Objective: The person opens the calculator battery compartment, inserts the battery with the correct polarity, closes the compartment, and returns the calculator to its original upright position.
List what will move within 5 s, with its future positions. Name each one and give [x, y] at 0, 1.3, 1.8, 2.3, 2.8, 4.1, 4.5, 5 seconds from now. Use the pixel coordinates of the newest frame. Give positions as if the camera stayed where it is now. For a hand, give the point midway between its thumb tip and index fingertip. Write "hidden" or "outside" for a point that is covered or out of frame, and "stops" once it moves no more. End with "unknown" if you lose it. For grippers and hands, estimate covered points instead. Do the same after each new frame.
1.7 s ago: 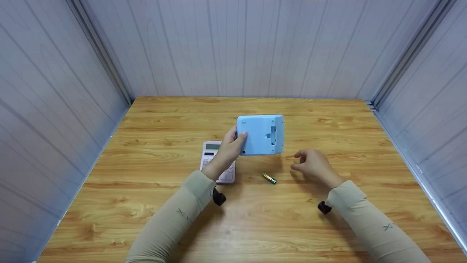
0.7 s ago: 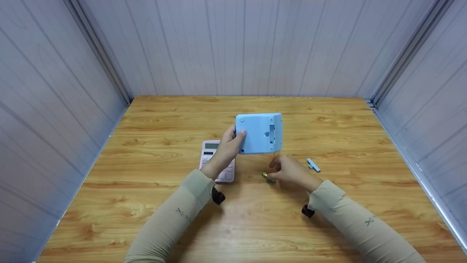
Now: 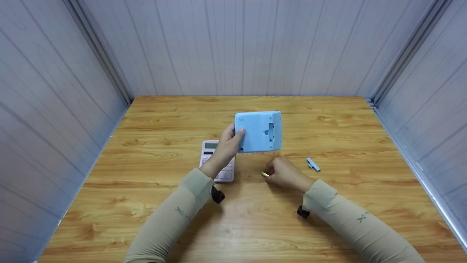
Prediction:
light blue calculator: [258, 131] [255, 132] [257, 135] [259, 138] [261, 138] stops
green and gold battery: [266, 175] [274, 152] [277, 140] [277, 135] [274, 139] stops
right hand: [263, 176] [271, 154] [273, 141] [274, 134] [273, 134] [276, 133] stops

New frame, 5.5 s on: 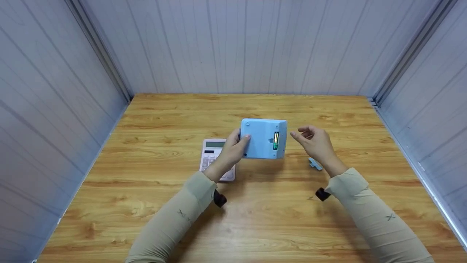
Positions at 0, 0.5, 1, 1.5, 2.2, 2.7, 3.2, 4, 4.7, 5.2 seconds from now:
small light blue battery cover: [315, 164] [315, 164] [315, 164] [311, 160] [311, 154] [304, 145] [298, 141] [282, 142] [280, 140] [278, 141]
right hand: [291, 131] [302, 139] [306, 150] [308, 157] [306, 155] [299, 145] [292, 141] [279, 138] [275, 136] [275, 137]

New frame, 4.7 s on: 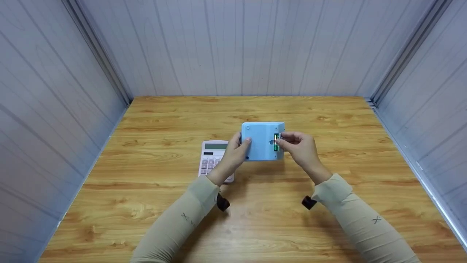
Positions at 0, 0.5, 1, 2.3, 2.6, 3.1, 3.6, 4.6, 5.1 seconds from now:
light blue calculator: [263, 141] [264, 141] [264, 141] [265, 142] [265, 143] [269, 138] [269, 139] [273, 142] [275, 144]
left hand: [247, 133] [249, 133] [249, 132] [251, 135] [255, 138] [256, 141] [263, 145] [266, 149] [261, 147]
right hand: [274, 137] [274, 137] [275, 136] [278, 139] [278, 141] [281, 137] [279, 137] [284, 138] [288, 137]

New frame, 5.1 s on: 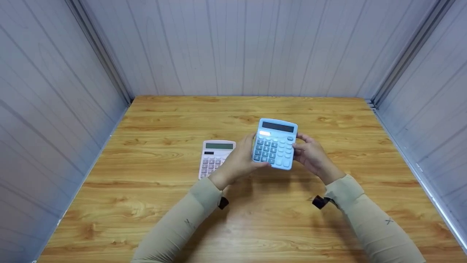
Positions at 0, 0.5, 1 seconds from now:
left hand: [262, 147] [263, 155] [263, 161]
right hand: [289, 138] [287, 140] [287, 147]

